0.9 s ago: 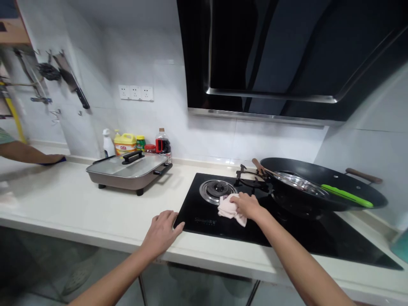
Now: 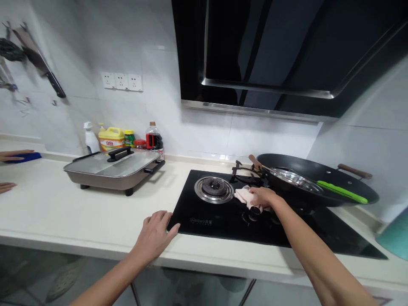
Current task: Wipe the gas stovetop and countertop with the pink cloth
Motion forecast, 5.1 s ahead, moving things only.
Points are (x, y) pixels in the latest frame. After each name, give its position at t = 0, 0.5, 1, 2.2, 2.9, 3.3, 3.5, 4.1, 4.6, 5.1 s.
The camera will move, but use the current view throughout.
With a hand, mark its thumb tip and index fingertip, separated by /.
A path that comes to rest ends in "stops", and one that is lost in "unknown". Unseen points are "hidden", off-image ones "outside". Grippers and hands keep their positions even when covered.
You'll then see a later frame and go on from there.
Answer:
pink cloth: (247, 197) (234, 210) hidden (251, 195) (291, 213) (274, 205) (273, 204) (295, 227) (280, 231) (220, 220)
right hand: (251, 201)/(252, 194) (243, 219)/(236, 206) unknown

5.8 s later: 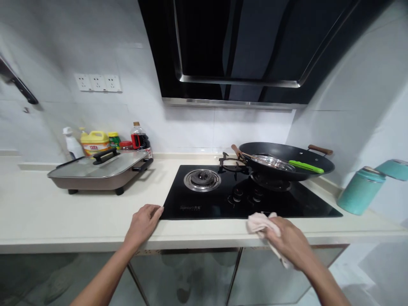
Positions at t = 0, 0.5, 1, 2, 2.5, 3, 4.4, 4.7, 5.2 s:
pink cloth: (268, 231) (298, 212) (218, 222) (305, 215) (282, 199) (326, 209) (318, 230) (316, 227) (198, 235)
right hand: (265, 228)/(262, 226) (297, 209)/(299, 205) (218, 227)/(220, 215) (302, 207)/(302, 205) (276, 194)/(276, 188) (326, 204)/(328, 200) (312, 223)/(303, 216) (310, 216)/(312, 215) (193, 231)/(194, 225)

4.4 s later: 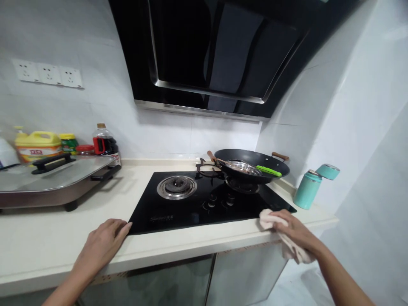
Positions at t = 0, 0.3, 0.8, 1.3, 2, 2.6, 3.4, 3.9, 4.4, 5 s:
pink cloth: (280, 229) (280, 227) (170, 250) (78, 280) (92, 271) outside (139, 263) (156, 266) (17, 291) (40, 290)
left hand: (130, 225)/(128, 229) (132, 226)/(130, 230) (119, 228)/(125, 224) (88, 267)/(84, 237) (102, 299)/(114, 251) outside (147, 296)/(157, 244) (175, 275)/(175, 243) (41, 261)/(32, 252) (49, 273)/(39, 262)
right hand: (275, 223)/(269, 218) (274, 217)/(276, 216) (164, 247)/(165, 239) (55, 265)/(55, 261) (182, 230)/(180, 224) (179, 233)/(179, 225) (181, 234)/(179, 225) stops

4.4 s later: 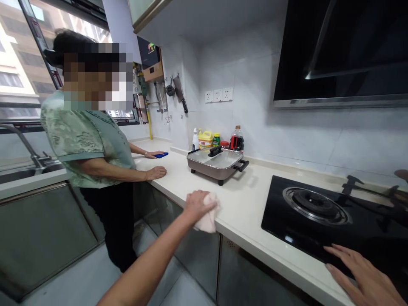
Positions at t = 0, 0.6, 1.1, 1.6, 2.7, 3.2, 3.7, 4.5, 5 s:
pink cloth: (207, 212) (215, 220) (291, 267) (211, 220) (231, 207) (249, 177) (264, 190) (268, 207) (276, 181)
left hand: (215, 203)/(210, 195) (219, 213)/(214, 203) (297, 300)/(301, 273) (210, 233)/(210, 214) (232, 203)/(232, 190) (256, 175)/(249, 168) (268, 189)/(263, 181) (273, 204)/(271, 194) (280, 178)/(278, 172)

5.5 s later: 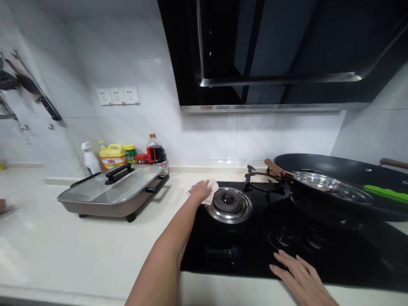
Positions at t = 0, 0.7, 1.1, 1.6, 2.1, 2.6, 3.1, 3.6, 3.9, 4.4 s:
pink cloth: (207, 190) (219, 237) (255, 225) (267, 210) (246, 244) (194, 247) (272, 286) (270, 287) (259, 289) (259, 274)
left hand: (212, 189)/(209, 182) (225, 236)/(224, 217) (267, 224)/(262, 208) (277, 211)/(272, 200) (259, 246)/(254, 224) (200, 246)/(198, 225) (297, 290)/(286, 258) (210, 257)/(211, 237) (168, 252)/(167, 244) (168, 252)/(168, 241)
right hand: outside/(267, 269) outside/(266, 268) outside/(263, 267) outside/(264, 265) outside/(269, 266) (278, 294)/(269, 269) (295, 274)/(284, 248) (283, 278)/(282, 265) (243, 301)/(240, 255) (247, 262)/(251, 248)

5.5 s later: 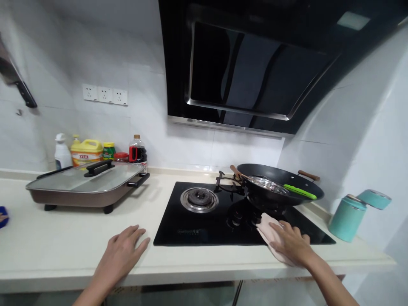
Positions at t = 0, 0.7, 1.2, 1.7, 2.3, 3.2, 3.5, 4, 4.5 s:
pink cloth: (273, 236) (246, 207) (240, 203) (239, 205) (204, 223) (260, 235) (254, 231) (250, 222) hidden
right hand: (272, 241)/(268, 224) (246, 208)/(245, 204) (234, 201)/(237, 198) (233, 202)/(233, 196) (199, 231)/(198, 220) (260, 234)/(259, 230) (247, 225)/(248, 225) (239, 212)/(243, 208) unknown

